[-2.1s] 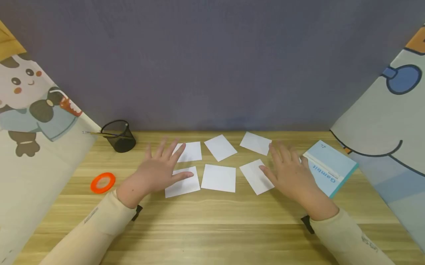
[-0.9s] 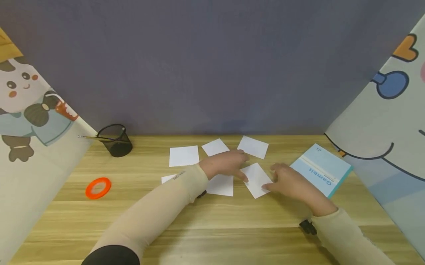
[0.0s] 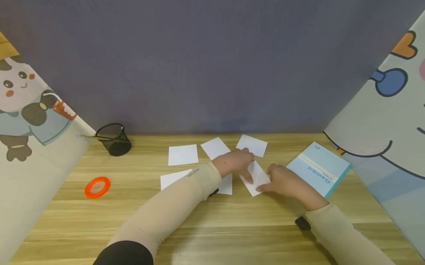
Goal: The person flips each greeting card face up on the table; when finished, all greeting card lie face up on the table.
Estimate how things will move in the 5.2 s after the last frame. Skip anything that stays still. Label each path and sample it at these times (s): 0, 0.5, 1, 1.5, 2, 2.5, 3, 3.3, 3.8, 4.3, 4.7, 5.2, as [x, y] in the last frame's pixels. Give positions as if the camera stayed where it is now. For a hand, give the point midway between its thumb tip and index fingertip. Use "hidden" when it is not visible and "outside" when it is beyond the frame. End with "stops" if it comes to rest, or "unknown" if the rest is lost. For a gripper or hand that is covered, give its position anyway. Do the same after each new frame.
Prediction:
white greeting card with red blossoms: [255, 179] [254, 178] [254, 178] [255, 176] [256, 176] [258, 174] [256, 168] [256, 165] [257, 160] [257, 158] [257, 156] [260, 153]
left hand: [255, 173] [252, 169] [249, 168] [249, 165] [249, 166] [249, 163] [245, 161] [244, 159] [245, 155] stops
right hand: [266, 185] [267, 184] [268, 183] [270, 183] [271, 182] [274, 175] [272, 167] [272, 161] [274, 155] [274, 153] [275, 152] [276, 149]

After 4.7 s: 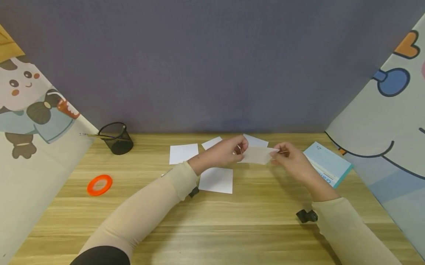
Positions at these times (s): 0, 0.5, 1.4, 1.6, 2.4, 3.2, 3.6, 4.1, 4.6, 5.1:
white greeting card with red blossoms: [258, 155] [260, 152] [263, 150] [263, 150] [263, 154] [261, 159] [261, 160] [260, 161] [258, 163] [257, 167]
right hand: [275, 152] [276, 149] [276, 149] [277, 148] [276, 149] [274, 153] [274, 154] [273, 155] [271, 157] [269, 159]

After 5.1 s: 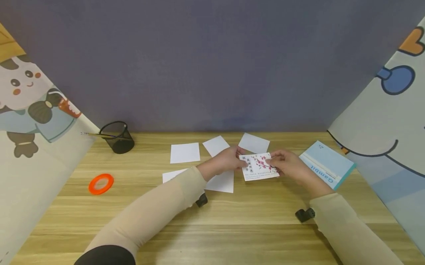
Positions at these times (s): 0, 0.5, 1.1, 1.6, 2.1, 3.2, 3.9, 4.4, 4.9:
left hand: [249, 160] [250, 168] [249, 170] [250, 171] [250, 171] [249, 141] stops
right hand: [270, 159] [270, 162] [269, 164] [268, 164] [269, 163] [271, 142] [267, 147] stops

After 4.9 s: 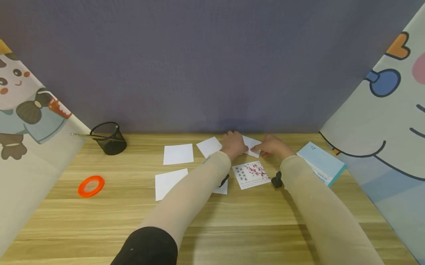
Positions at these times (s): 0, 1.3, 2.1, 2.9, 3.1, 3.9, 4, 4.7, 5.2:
white greeting card with red blossoms: [248, 146] [247, 145] [247, 144] [248, 142] [247, 140] [249, 133] [249, 133] [252, 128] [254, 128]
left hand: [243, 143] [235, 141] [232, 136] [234, 143] [233, 142] [239, 133] [240, 134] stops
right hand: [260, 149] [261, 149] [260, 149] [262, 140] [262, 137] [263, 129] stops

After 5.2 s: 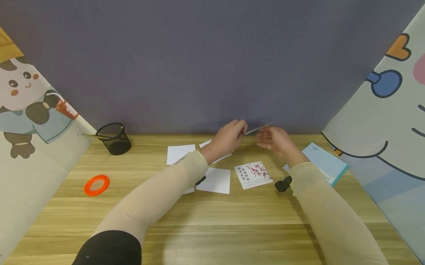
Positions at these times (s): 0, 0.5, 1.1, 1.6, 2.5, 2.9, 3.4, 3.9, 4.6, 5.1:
white greeting card with red blossoms: [256, 129] [254, 136] [251, 141] [250, 144] [250, 144] [248, 145] [248, 145] [249, 147] stops
left hand: [245, 134] [240, 138] [237, 141] [236, 143] [239, 134] [238, 135] [238, 137] [238, 140] [241, 139] [221, 134]
right hand: [265, 129] [266, 129] [260, 138] [261, 141] [261, 141] [261, 140] [260, 139] [260, 142] [261, 145] [262, 145]

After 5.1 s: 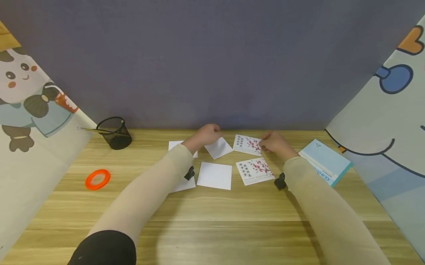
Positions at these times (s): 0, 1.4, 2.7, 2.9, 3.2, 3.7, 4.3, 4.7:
white greeting card: [218, 148] [218, 146] [212, 144] [212, 143] stops
left hand: [223, 130] [217, 144] [212, 140] [211, 137] [209, 135] stops
right hand: [264, 142] [227, 135] [228, 147] [228, 146] [228, 145] stops

